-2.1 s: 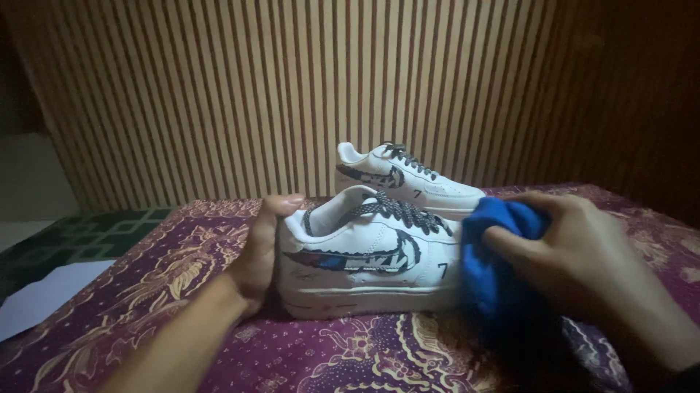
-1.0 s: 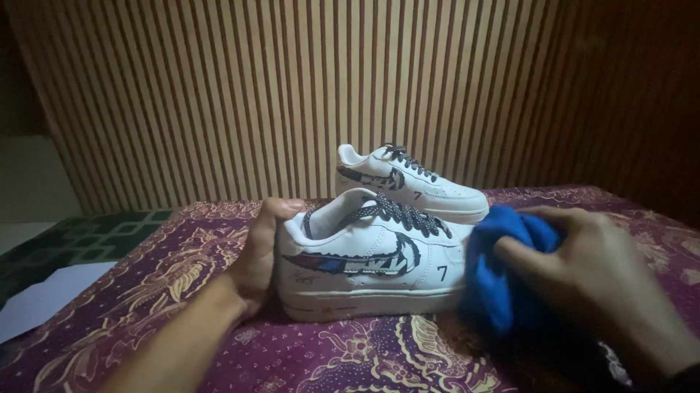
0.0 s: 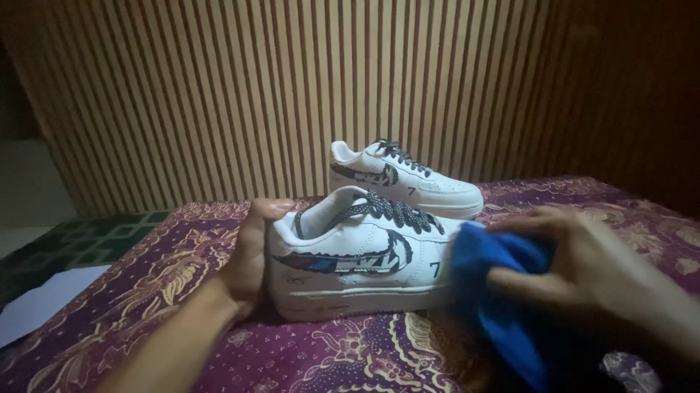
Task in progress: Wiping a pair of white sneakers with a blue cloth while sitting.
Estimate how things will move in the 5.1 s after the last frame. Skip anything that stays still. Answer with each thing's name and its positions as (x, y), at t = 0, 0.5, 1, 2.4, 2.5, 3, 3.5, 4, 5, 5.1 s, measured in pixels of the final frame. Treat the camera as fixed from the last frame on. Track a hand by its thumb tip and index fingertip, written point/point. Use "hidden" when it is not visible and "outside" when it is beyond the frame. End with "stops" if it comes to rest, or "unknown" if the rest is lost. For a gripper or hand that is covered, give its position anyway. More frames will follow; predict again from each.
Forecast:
blue cloth: (498, 295) (492, 285) (498, 296) (509, 285) (491, 304) (466, 317) (503, 310) (508, 308) (499, 301) (492, 305)
right hand: (497, 272)/(504, 226) (496, 262)/(505, 215) (484, 273)/(498, 221) (499, 269)/(511, 233) (484, 284)/(495, 236) (468, 326)/(473, 281) (495, 305)/(496, 255) (507, 301)/(511, 260) (505, 278)/(530, 240) (489, 302)/(503, 257)

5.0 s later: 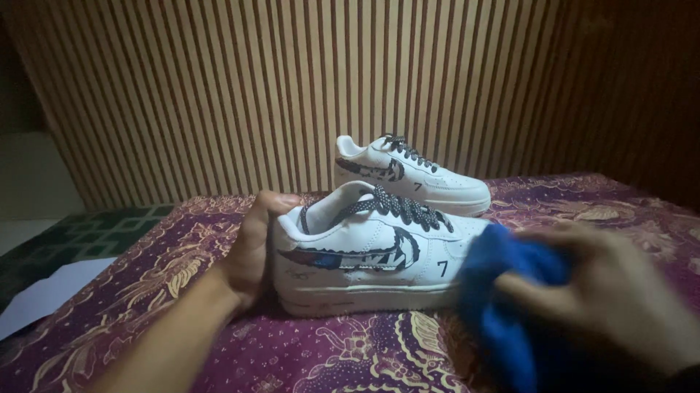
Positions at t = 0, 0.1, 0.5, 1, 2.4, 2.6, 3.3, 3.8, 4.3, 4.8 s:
blue cloth: (505, 299) (498, 303) (487, 301) (492, 298) (501, 278) (510, 282) (505, 278) (502, 281) (503, 273) (502, 267)
right hand: (512, 275)/(538, 237) (496, 300)/(510, 255) (481, 298)/(498, 249) (486, 291)/(498, 242) (492, 266)/(503, 222) (502, 265)/(520, 225) (497, 265)/(507, 225) (490, 275)/(494, 230) (492, 260)/(509, 221) (494, 252)/(514, 219)

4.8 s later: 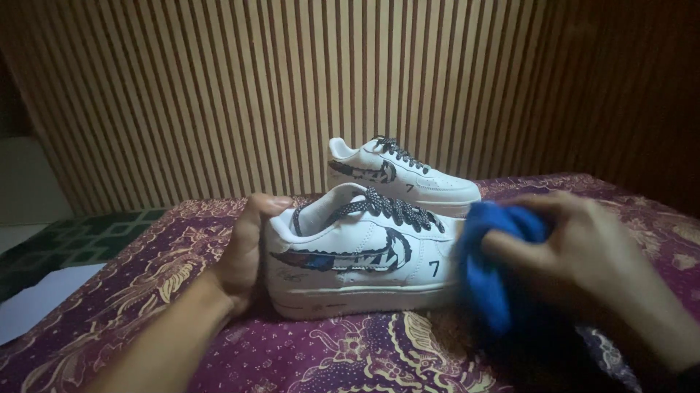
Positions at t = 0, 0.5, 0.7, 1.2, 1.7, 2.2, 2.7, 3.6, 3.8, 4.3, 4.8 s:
blue cloth: (497, 266) (498, 263) (494, 281) (489, 289) (483, 291) (480, 285) (458, 300) (473, 295) (402, 290) (463, 291) (474, 292)
left hand: (277, 202)/(311, 222) (277, 198)/(313, 219) (278, 200)/(315, 223) (277, 199)/(315, 224) (275, 198)/(316, 222) (281, 202)/(319, 229) (285, 199)/(320, 227) (288, 201)/(325, 225) (289, 200)/(328, 224) (282, 197)/(321, 219) (281, 199)/(317, 228)
right hand: (488, 251)/(509, 219) (490, 243)/(505, 215) (500, 262)/(524, 233) (485, 267)/(507, 226) (479, 269)/(498, 223) (473, 261)/(496, 224) (452, 281)/(466, 237) (469, 262)/(486, 240) (396, 265)/(418, 237) (457, 265)/(474, 252) (470, 259)/(481, 243)

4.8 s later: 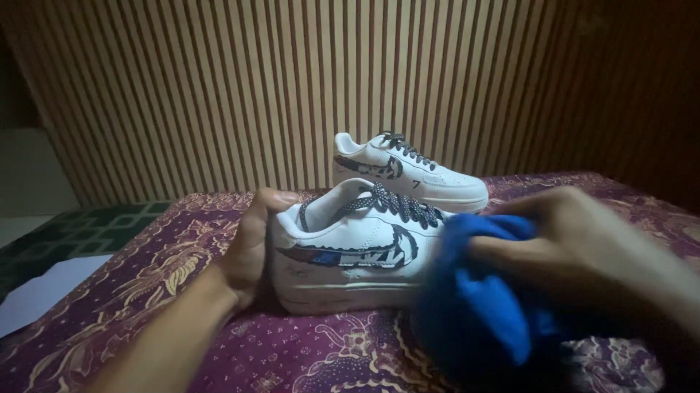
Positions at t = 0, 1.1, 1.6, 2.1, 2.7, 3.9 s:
blue cloth: (481, 289) (494, 309) (483, 301) (498, 281) (520, 274) (531, 279)
right hand: (478, 255)/(489, 239) (493, 308)/(496, 263) (494, 271)/(509, 232) (477, 256)/(493, 218) (514, 253)/(540, 230) (541, 269)/(550, 246)

